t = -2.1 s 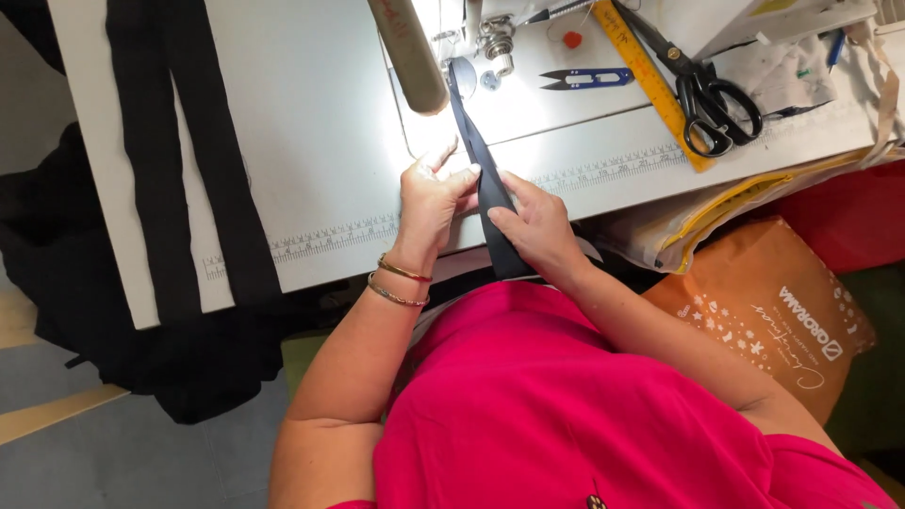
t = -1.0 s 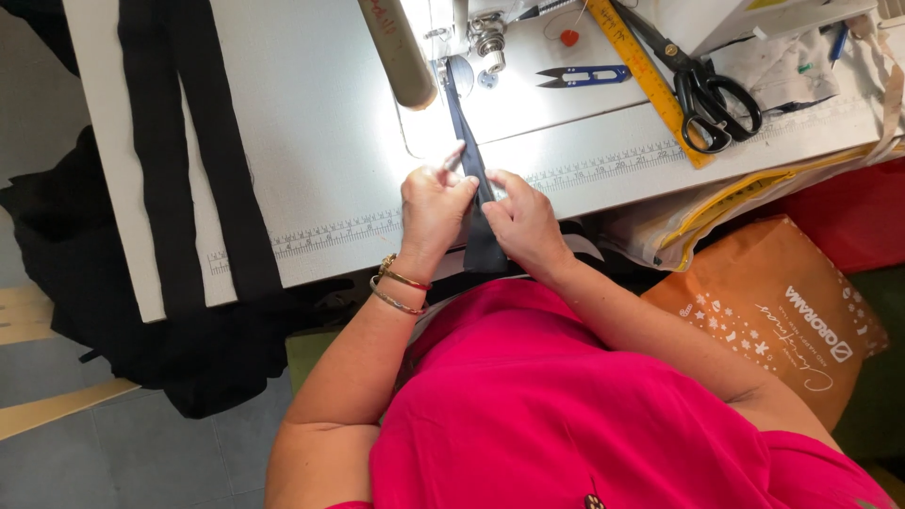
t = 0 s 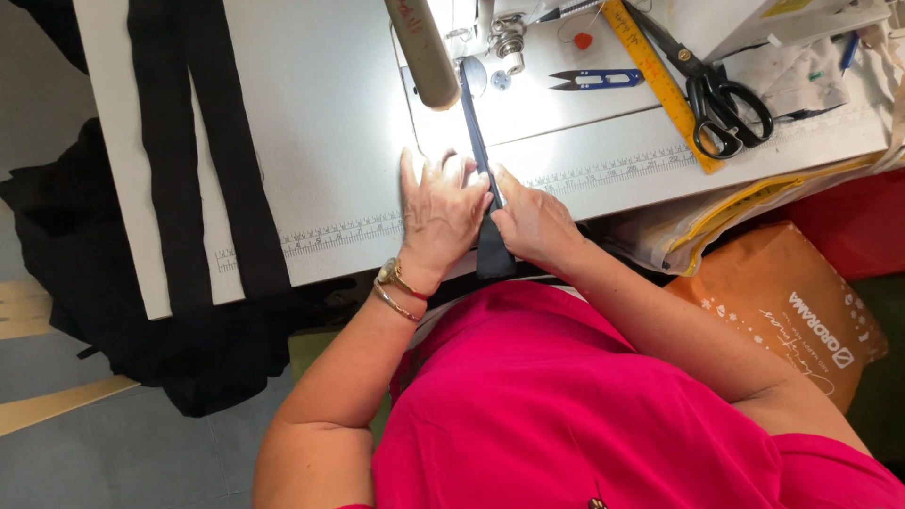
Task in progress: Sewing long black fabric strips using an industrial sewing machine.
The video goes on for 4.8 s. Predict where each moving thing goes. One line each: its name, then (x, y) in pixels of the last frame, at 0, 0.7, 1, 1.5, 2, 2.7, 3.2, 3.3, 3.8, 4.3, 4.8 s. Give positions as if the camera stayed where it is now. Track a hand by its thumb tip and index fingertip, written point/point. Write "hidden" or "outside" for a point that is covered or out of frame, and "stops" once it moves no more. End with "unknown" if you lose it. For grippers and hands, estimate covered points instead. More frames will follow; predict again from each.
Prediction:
black fabric strip, folded narrow: (482, 164) (477, 157) (474, 141) (474, 140) (470, 171) (477, 157) (480, 151) (481, 149) (479, 149) (478, 151) (483, 140)
left hand: (489, 196)/(487, 184) (482, 194)/(467, 202) (473, 175)/(484, 166) (467, 171)/(477, 161) (430, 133)/(449, 95) (464, 142)/(454, 120) (482, 160)/(456, 137) (484, 168)/(462, 137) (489, 169)/(461, 140) (486, 166)/(459, 141) (472, 130)/(458, 129)
right hand: (496, 213)/(495, 162) (493, 214)/(494, 199) (489, 218)/(489, 199) (487, 210)/(499, 215) (474, 165)/(494, 183) (487, 161)/(482, 144) (488, 191)/(486, 186) (496, 192)/(493, 183) (500, 201)/(500, 199) (491, 192)/(494, 194) (501, 185)/(498, 181)

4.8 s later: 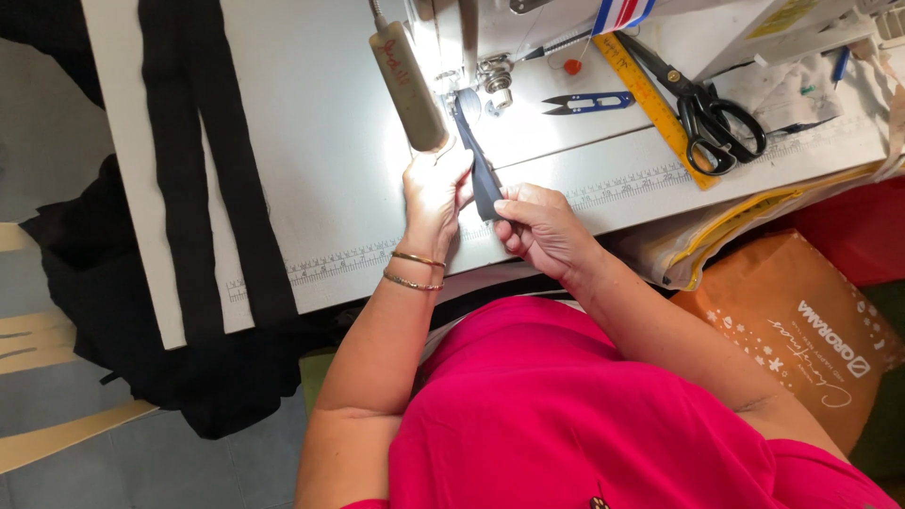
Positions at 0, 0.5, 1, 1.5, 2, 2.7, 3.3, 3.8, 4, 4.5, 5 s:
black fabric strip, folded narrow: (478, 161) (476, 168) (474, 166) (475, 164) (471, 163) (473, 172) (467, 160) (463, 150) (462, 147) (458, 125) (459, 140)
left hand: (467, 151)/(454, 150) (476, 182)/(459, 170) (474, 195)/(466, 178) (483, 200)/(473, 173) (482, 203)/(474, 174) (481, 215)/(480, 204) (482, 217)/(480, 214) (483, 213)/(471, 176) (480, 214)/(473, 182) (473, 185)/(465, 159) (459, 159)/(428, 122)
right hand: (496, 205)/(493, 201) (489, 210)/(488, 204) (485, 218)/(489, 197) (482, 224)/(487, 176) (483, 226)/(482, 173) (488, 225)/(490, 178) (485, 221)/(487, 216) (485, 230)/(493, 230) (484, 228)/(492, 230) (471, 196)/(492, 207) (460, 163)/(481, 173)

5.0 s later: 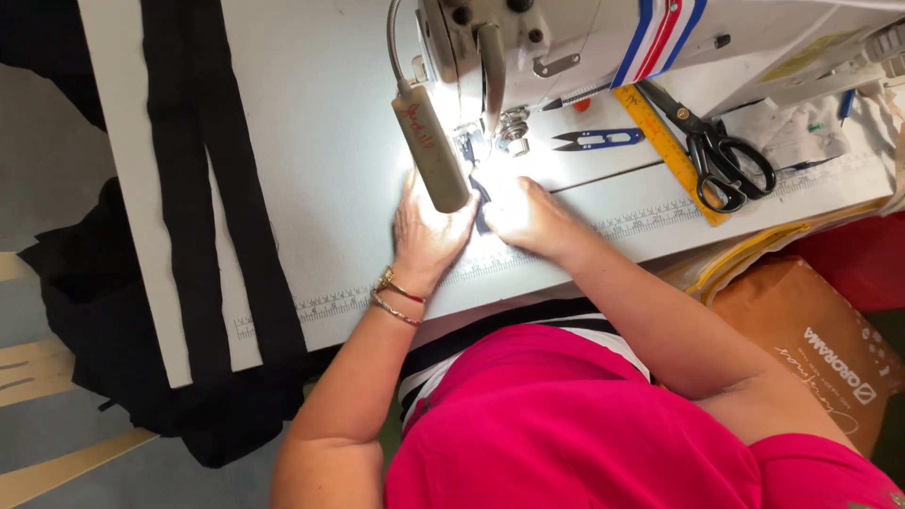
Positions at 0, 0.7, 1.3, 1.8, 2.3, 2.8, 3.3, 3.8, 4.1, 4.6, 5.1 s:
left hand: (474, 197)/(442, 160) (481, 186)/(466, 180) (482, 189)/(470, 179) (472, 200)/(468, 189) (484, 208)/(486, 194) (484, 214)/(482, 204) (483, 217)/(481, 208) (478, 217)/(482, 214) (477, 237)/(490, 232) (475, 249)/(495, 245) (457, 248)/(486, 244)
right hand: (476, 204)/(495, 210) (490, 205)/(486, 190) (493, 198)/(492, 203) (490, 208)/(492, 211) (491, 211)/(481, 196) (491, 218)/(475, 197) (476, 203)/(486, 223) (524, 209)/(493, 210) (521, 207)/(494, 214) (514, 223)/(493, 234) (509, 235)/(500, 244)

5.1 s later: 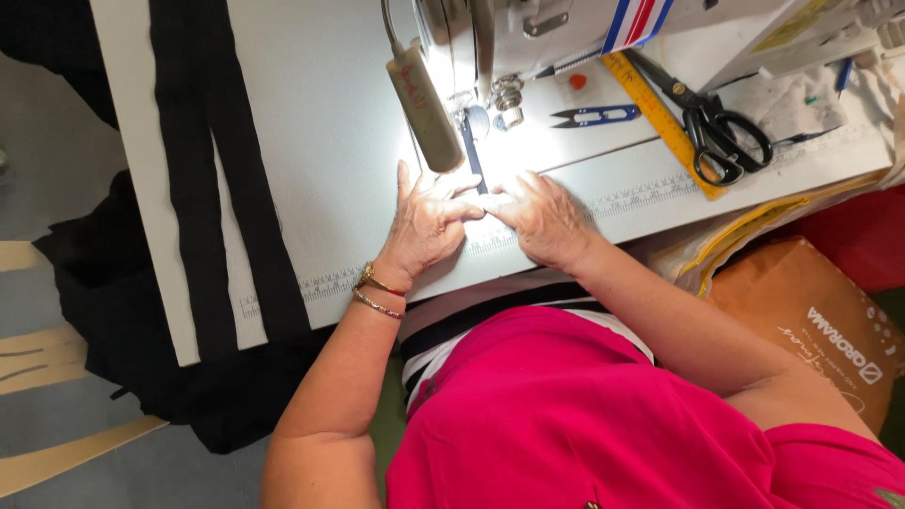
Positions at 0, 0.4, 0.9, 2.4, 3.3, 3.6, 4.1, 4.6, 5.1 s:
black fabric strip, folded narrow: (474, 161) (471, 152) (469, 141) (469, 126) (473, 120) (476, 116) hidden hidden hidden
long black fabric strip: (249, 181) (249, 181) (249, 181) (249, 181) (249, 181) (249, 181) (249, 181) (249, 181) (265, 199)
left hand: (454, 222)/(483, 218) (460, 192)/(477, 197) (460, 187)/(468, 169) (439, 153)/(464, 140) (436, 159)/(448, 146) (401, 170)/(412, 164) (293, 254)/(266, 244) (301, 270)/(292, 266) (267, 274)/(276, 272)
right hand: (505, 208)/(497, 217) (493, 215)/(480, 208) (484, 196)/(477, 190) (497, 171)/(482, 152) (485, 146)/(479, 137) (495, 147)/(487, 143) (490, 143)/(489, 146) (496, 137)/(488, 141) (502, 139)/(486, 138)

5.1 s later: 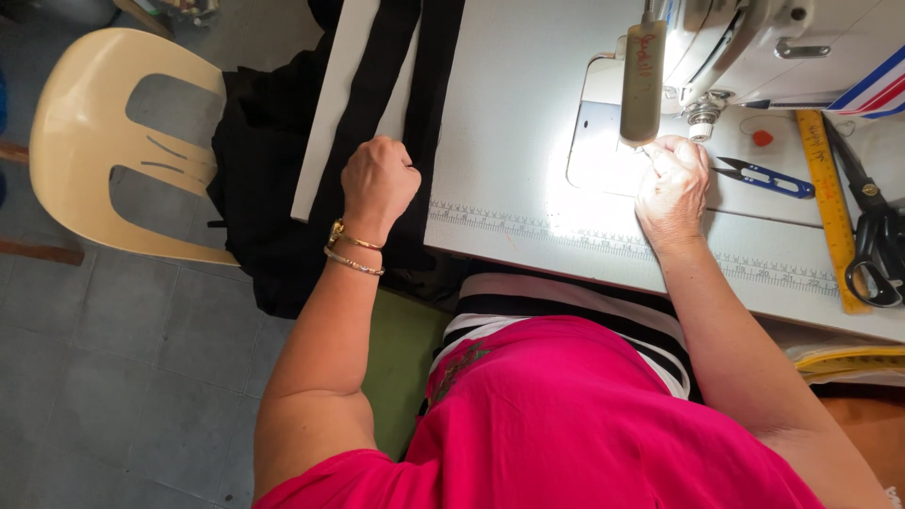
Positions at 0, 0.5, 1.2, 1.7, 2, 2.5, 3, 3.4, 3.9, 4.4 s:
long black fabric strip: (423, 116) (430, 115) (511, 143) (532, 159) (549, 157) (638, 222) (658, 185) (572, 305) (631, 265) (643, 252)
left hand: (394, 177)/(402, 179) (419, 167)/(432, 160) (524, 216)/(522, 194) (514, 175)/(510, 174) (472, 159)/(462, 173) (338, 100)/(332, 115) (561, 328)/(572, 327) (423, 377)/(448, 379) (643, 235)/(661, 224) (568, 214)/(580, 202)
right hand: (658, 158)/(642, 152) (658, 161)/(642, 150) (520, 190)/(524, 203) (539, 200)/(550, 210) (567, 201)/(560, 185) (722, 396)/(737, 428) (567, 292)/(601, 212) (536, 320)/(523, 283) (644, 277)/(628, 195) (726, 298)/(724, 240)

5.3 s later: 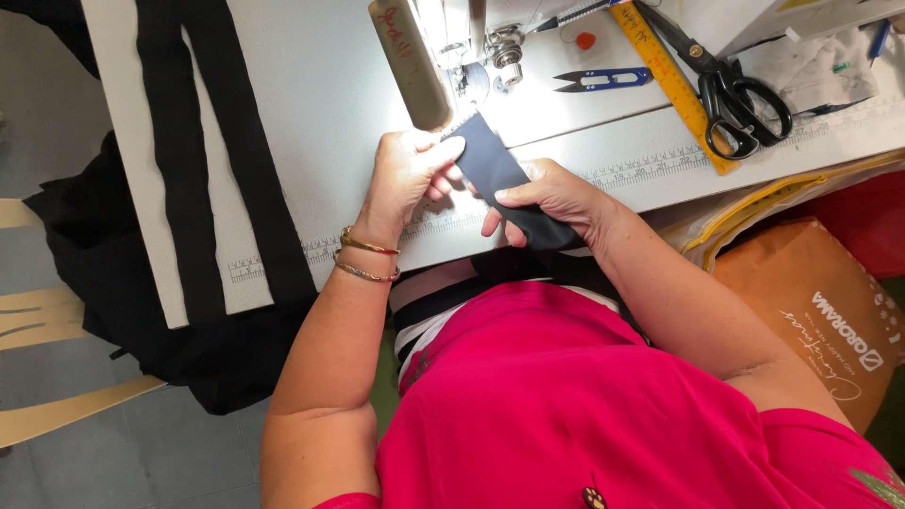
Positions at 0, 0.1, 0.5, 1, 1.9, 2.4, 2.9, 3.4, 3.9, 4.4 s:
long black fabric strip: (520, 205) (519, 205) (519, 189) (543, 241) (558, 215) (540, 217) (543, 227) (551, 230) (536, 230) (533, 226)
left hand: (469, 142)/(464, 151) (460, 147)/(452, 142) (470, 167)/(472, 145) (476, 206)/(468, 202) (479, 170)/(456, 160) (484, 156)/(457, 136) (477, 156)/(451, 118) (471, 162)/(464, 139) (457, 163)/(461, 134) (484, 164)/(474, 138)
right hand: (491, 201)/(489, 216) (489, 201)/(483, 224) (519, 200)/(494, 207) (560, 275)/(529, 242) (485, 177)/(488, 173) (475, 174)/(480, 167) (477, 173)/(487, 166) (482, 189)/(477, 182) (494, 174)/(489, 168) (495, 166)/(501, 152)

